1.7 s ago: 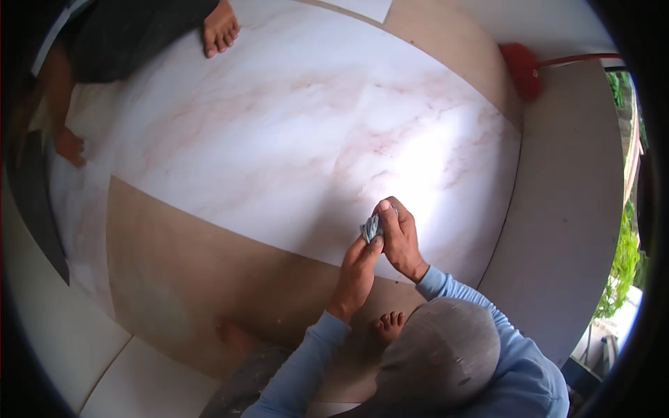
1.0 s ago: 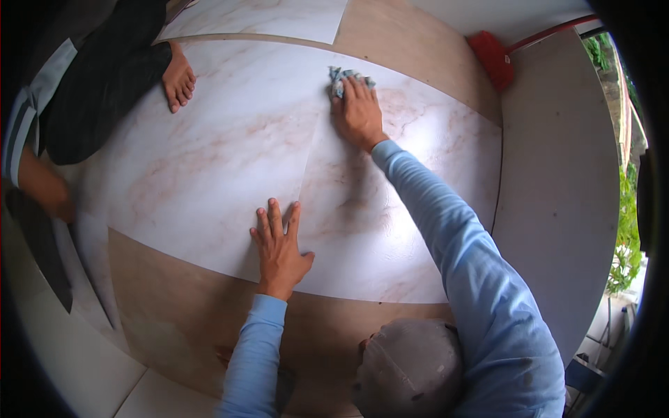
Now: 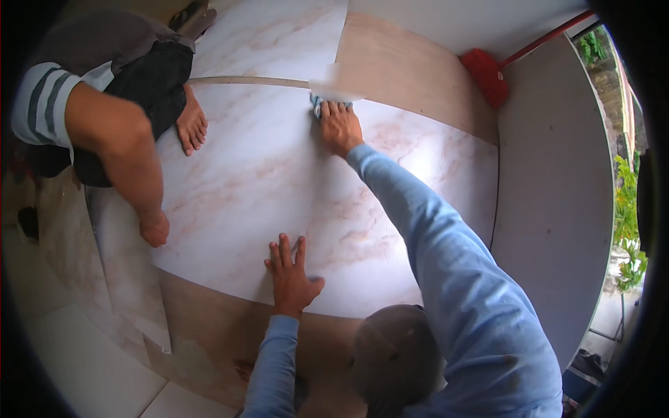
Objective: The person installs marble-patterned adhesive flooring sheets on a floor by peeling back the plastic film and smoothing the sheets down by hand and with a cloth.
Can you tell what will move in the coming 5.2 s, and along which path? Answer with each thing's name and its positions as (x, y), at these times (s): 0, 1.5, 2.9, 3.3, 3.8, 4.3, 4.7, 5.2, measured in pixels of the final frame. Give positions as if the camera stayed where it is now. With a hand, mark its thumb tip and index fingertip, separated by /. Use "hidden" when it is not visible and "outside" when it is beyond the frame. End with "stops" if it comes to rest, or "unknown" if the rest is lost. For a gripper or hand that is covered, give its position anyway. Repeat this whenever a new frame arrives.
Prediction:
crumpled blue-grey cloth: (328, 103) (310, 298) (317, 148) (334, 177) (346, 226) outside outside (154, 408)
left hand: (321, 280)/(300, 239) (245, 275)/(243, 258) outside outside outside outside outside outside/(179, 414)
right hand: (326, 118)/(327, 102) (326, 309)/(305, 301) (317, 168)/(318, 142) (352, 187)/(336, 172) (351, 220)/(341, 217) outside/(169, 407) outside/(165, 409) (149, 415)/(147, 398)

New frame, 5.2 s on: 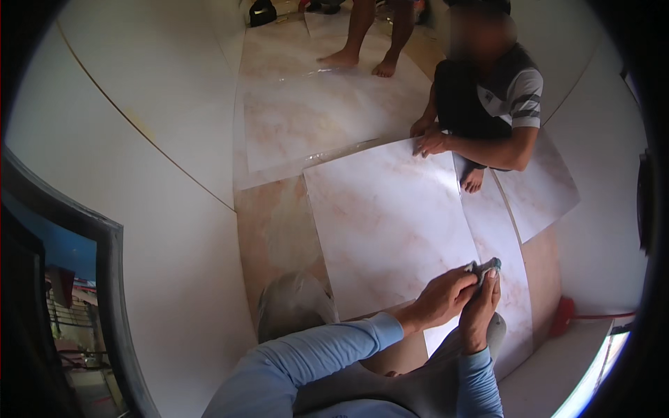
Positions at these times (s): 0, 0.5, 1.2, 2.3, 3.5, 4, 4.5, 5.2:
crumpled blue-grey cloth: (484, 273) (488, 270) (486, 273) (499, 274) (504, 274) (496, 283) (491, 281) (493, 286)
left hand: (471, 291)/(471, 284) (482, 284)/(479, 275) (487, 273)/(491, 281) (495, 275)/(490, 278) (498, 278)/(500, 273) (495, 280)/(488, 276) (491, 280)/(487, 273) (494, 288)/(493, 283)
right hand: (489, 273)/(478, 266) (496, 276)/(488, 262) (493, 282)/(492, 267) (512, 274)/(508, 260) (510, 280)/(502, 268) (503, 280)/(494, 275) (500, 280)/(493, 268) (508, 280)/(492, 269)

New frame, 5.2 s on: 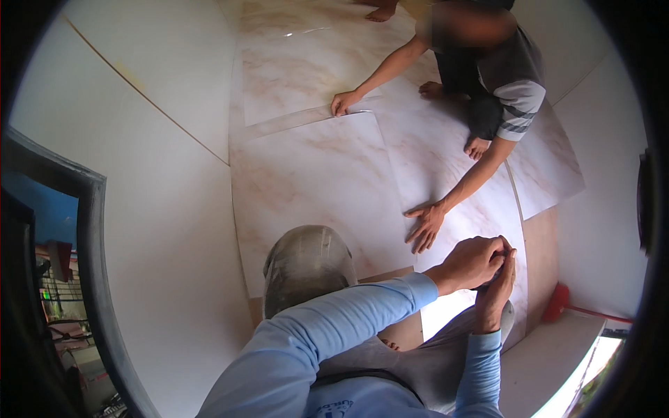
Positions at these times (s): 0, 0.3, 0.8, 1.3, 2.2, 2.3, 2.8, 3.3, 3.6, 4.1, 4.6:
crumpled blue-grey cloth: (499, 257) hidden hidden hidden (503, 268) (506, 264) (541, 261) (489, 278) (497, 276) (504, 273) (486, 277)
left hand: (501, 258)/(499, 253) (498, 256)/(498, 252) (497, 252)/(500, 246) (498, 247)/(497, 246) (496, 268)/(491, 267) (497, 266)/(491, 266) (498, 273)/(503, 256) (314, 148)/(333, 126) (243, 245)/(254, 243) (236, 324)/(261, 323) (217, 277)/(232, 268)
right hand: (515, 252)/(498, 238) (515, 251)/(499, 236) (510, 252)/(497, 234) (507, 254)/(493, 238) (520, 254)/(505, 258) (519, 253)/(505, 252) (535, 247)/(528, 248) (468, 273)/(478, 266) (469, 275)/(479, 268) stops

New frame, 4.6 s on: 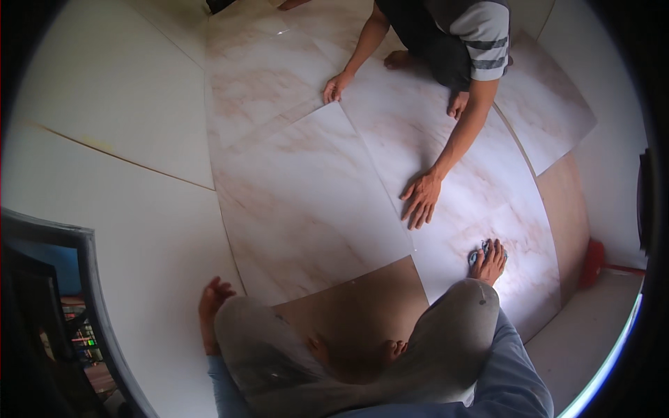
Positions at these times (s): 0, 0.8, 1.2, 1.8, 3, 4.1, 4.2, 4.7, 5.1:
crumpled blue-grey cloth: (485, 254) (435, 291) stops
left hand: (202, 290)/(217, 279) (330, 328)/(337, 313) (345, 303)/(349, 292) (334, 294)/(339, 281) (299, 286)/(301, 274) (295, 283)/(298, 272) (296, 283)/(299, 272) stops
right hand: (482, 250)/(492, 240) (440, 274)/(445, 264) (459, 277)/(462, 269) (328, 344)/(343, 328) (303, 326)/(321, 303) (306, 324)/(326, 304) (305, 325)/(324, 304) (311, 330)/(326, 305) (310, 331)/(324, 306)

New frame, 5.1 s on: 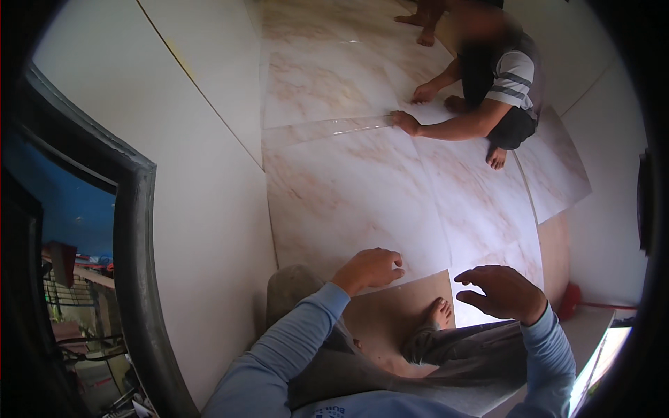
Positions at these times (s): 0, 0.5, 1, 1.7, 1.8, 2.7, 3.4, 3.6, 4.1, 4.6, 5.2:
marble-patterned flooring sheet: (328, 80) (328, 80) (328, 80) (328, 80) (328, 80) (328, 80) (328, 80) (328, 80) (399, 218) (387, 211) (383, 206)
right hand: (460, 300)/(461, 281) (460, 298)/(462, 281) (460, 297)/(461, 281) (462, 297)/(462, 281) (462, 297)/(462, 282) (458, 301)/(458, 287) (473, 265)/(475, 263) (475, 268)/(478, 257) (470, 260)/(470, 258) (458, 254)/(457, 247) (441, 249)/(442, 240)

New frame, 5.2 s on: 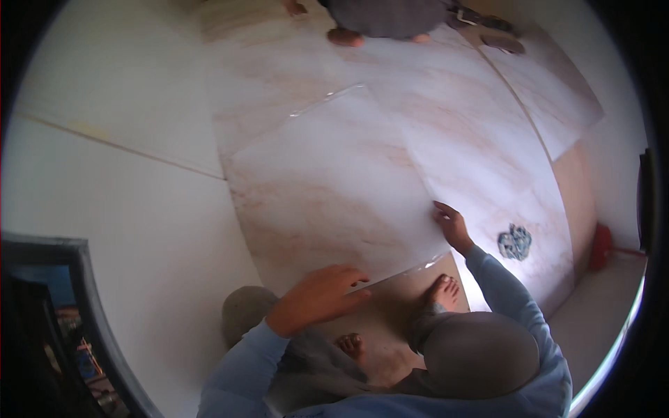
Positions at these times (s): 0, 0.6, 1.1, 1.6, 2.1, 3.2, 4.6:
crumpled blue-grey cloth: (514, 242) (514, 242) (514, 242) (514, 242) (501, 242) (505, 219) (573, 382)
marble-patterned flooring sheet: (340, 188) (345, 190) (352, 193) stops
left hand: (369, 297)/(366, 283) (361, 295)/(359, 279) (359, 294)/(358, 279) (361, 289)/(368, 271) (391, 282)/(393, 270) (403, 188)/(398, 175) outside
right hand: (435, 216)/(435, 204) (431, 207)/(431, 199) (428, 213)/(428, 201) (482, 214)/(489, 202) (500, 242)/(504, 233) (508, 208)/(508, 208) (583, 365)/(573, 361)

